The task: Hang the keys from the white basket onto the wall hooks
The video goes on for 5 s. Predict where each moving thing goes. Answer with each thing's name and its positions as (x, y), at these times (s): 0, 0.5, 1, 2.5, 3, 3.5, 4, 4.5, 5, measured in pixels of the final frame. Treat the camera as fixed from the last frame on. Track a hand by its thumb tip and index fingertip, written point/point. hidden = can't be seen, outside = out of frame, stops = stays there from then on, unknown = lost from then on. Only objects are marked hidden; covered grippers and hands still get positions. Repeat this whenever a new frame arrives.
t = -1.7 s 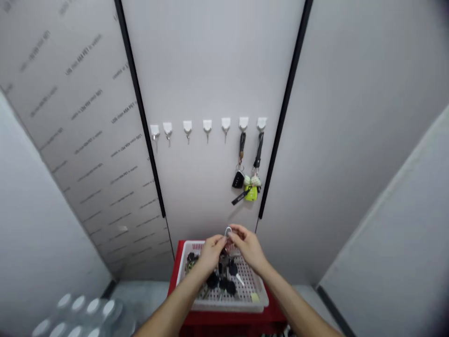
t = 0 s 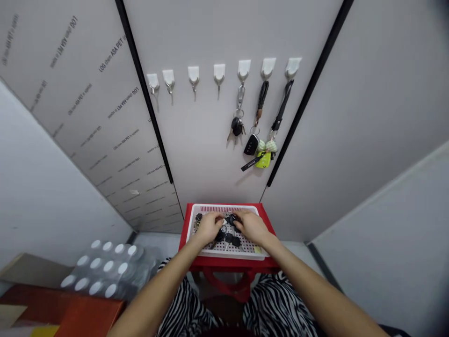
slim bunch of black keys on silver clip: hidden hidden hidden (216, 223) (230, 203) (220, 126) (219, 118) (217, 123) (217, 123)
left hand: (222, 220)/(226, 218) (222, 227)/(225, 217) (221, 227)/(226, 223) (218, 211)/(219, 215) (229, 192)/(232, 198) (217, 105)/(221, 114) (218, 97)/(220, 105) (210, 178)/(211, 173) (207, 229)/(210, 224)
right hand: (235, 221)/(230, 214) (231, 222)/(233, 223) (243, 206)/(243, 212) (221, 229)/(221, 231) (232, 184)/(232, 187) (219, 100)/(217, 89) (221, 96)/(219, 88) (226, 179)/(222, 175) (227, 222)/(224, 215)

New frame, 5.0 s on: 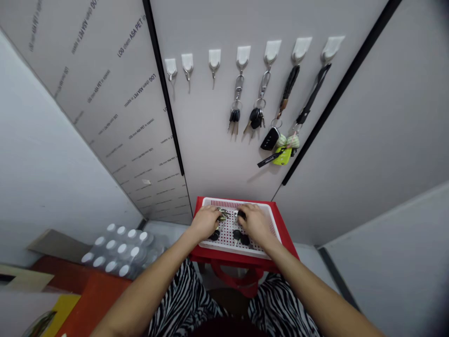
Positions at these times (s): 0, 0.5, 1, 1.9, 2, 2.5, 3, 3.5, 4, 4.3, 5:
fanned bunch of black keys on small ring: hidden hidden (246, 218) (245, 224) (244, 223) (235, 209) (221, 146) (215, 90) (214, 94) stops
left hand: (219, 223)/(221, 219) (233, 226)/(236, 222) (243, 224)/(246, 217) (245, 224)/(247, 222) (245, 222)/(246, 221) (233, 202)/(235, 204) (219, 142)/(220, 141) (215, 75)/(213, 83) (219, 174)/(219, 173) (236, 227)/(240, 224) (240, 226)/(241, 228)
right hand: (239, 218)/(235, 210) (243, 214)/(242, 218) (250, 206)/(241, 205) (246, 208)/(238, 206) (245, 208)/(238, 206) (239, 208)/(236, 206) (222, 132)/(220, 138) (219, 74)/(213, 73) (237, 170)/(232, 168) (246, 228)/(243, 226) (242, 221)/(242, 224)

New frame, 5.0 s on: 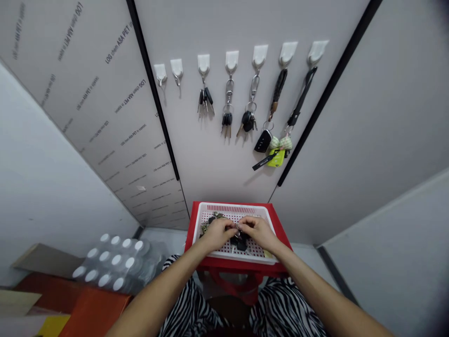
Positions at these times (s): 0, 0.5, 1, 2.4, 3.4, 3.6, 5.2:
round-headed black keys on ring: (239, 238) (224, 210) (180, 115) (181, 105) stops
small bunch of black keys: hidden hidden hidden (214, 239) (221, 223) (224, 217) (168, 107)
left hand: (236, 231)/(237, 233) (221, 201)/(222, 205) (174, 99)/(174, 102) (219, 225)/(225, 223) (221, 230)/(224, 221) (219, 217)/(223, 213) (159, 97)/(160, 101)
right hand: (238, 225)/(238, 229) (226, 204)/(225, 208) (181, 111)/(175, 105) (240, 238)/(236, 239) (226, 220)/(226, 221) (223, 210)/(223, 210) (162, 102)/(158, 97)

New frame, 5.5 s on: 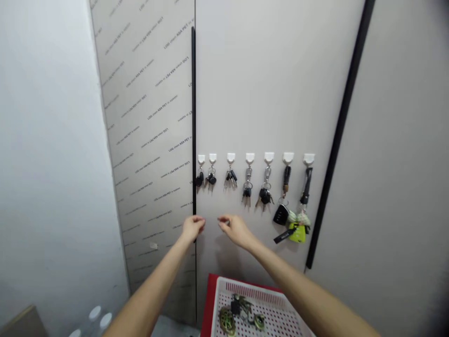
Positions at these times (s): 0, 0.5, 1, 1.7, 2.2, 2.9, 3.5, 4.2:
neon yellow key fob with bow and black lanyard: (299, 223) (299, 223) (299, 223) (299, 223) (312, 203) (293, 332) outside outside
black car key fob with braided strap: (282, 210) (282, 210) (282, 210) (282, 210) (282, 210) (282, 210) (281, 209) (330, 188)
large bunch of black keys on silver clip: (265, 194) (265, 194) (265, 194) (265, 194) (267, 191) (260, 177) (264, 152) (282, 277)
left hand: (207, 221)/(207, 221) (261, 304)/(261, 304) (267, 259)/(252, 229) (272, 217)/(258, 196) (277, 198)/(268, 193) (262, 176)/(262, 174) (263, 144)/(264, 142) (273, 254)/(278, 257)
right hand: (221, 224)/(217, 221) (270, 309)/(260, 311) (274, 265)/(267, 239) (308, 195)/(311, 184) (320, 171)/(320, 176) (275, 299)/(276, 304) (285, 183)/(283, 186) (300, 159)/(299, 167)

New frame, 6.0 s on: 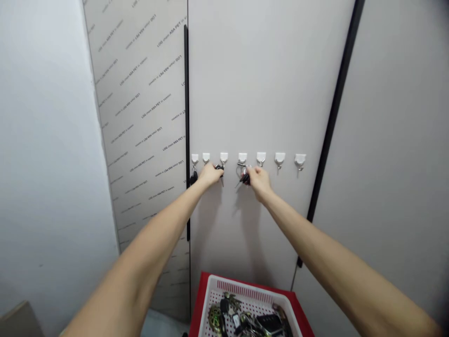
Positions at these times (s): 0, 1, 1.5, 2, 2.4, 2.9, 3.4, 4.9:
round-headed black keys on ring: (205, 178) (205, 178) (204, 176) (195, 169) (239, 279) hidden hidden hidden
small bunch of black keys: (194, 178) (194, 178) (197, 177) (190, 171) (229, 271) hidden hidden hidden
left hand: (221, 174)/(219, 174) (203, 203)/(199, 195) (193, 170)/(194, 170) (192, 159)/(192, 159) (226, 262)/(231, 261) (239, 266)/(239, 273) (238, 201)/(240, 231) (239, 318)/(245, 299)
right hand: (246, 169)/(242, 175) (224, 213)/(221, 212) (204, 169)/(203, 171) (195, 162)/(194, 165) (233, 263)/(233, 269) (254, 267)/(264, 290) (273, 207)/(275, 238) (262, 321)/(259, 318)

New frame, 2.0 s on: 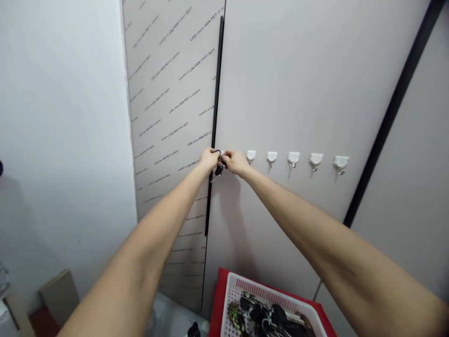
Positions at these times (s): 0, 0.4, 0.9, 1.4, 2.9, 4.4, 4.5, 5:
neon yellow key fob with bow and black lanyard: outside outside outside outside outside (290, 304) (291, 303) (286, 304)
round-headed black keys on ring: (222, 166) (267, 282) hidden hidden hidden hidden hidden hidden
small bunch of black keys: (217, 168) (257, 272) hidden hidden hidden hidden hidden hidden
left hand: (221, 155)/(221, 155) (254, 262)/(259, 262) (269, 268)/(268, 276) (274, 202)/(277, 233) (268, 321)/(274, 303) (283, 289)/(283, 287) (284, 304)/(282, 291) (268, 267)/(270, 266)
right hand: (224, 159)/(223, 162) (262, 265)/(262, 271) (287, 272)/(298, 297) (316, 212)/(318, 245) (292, 329)/(289, 325) unknown

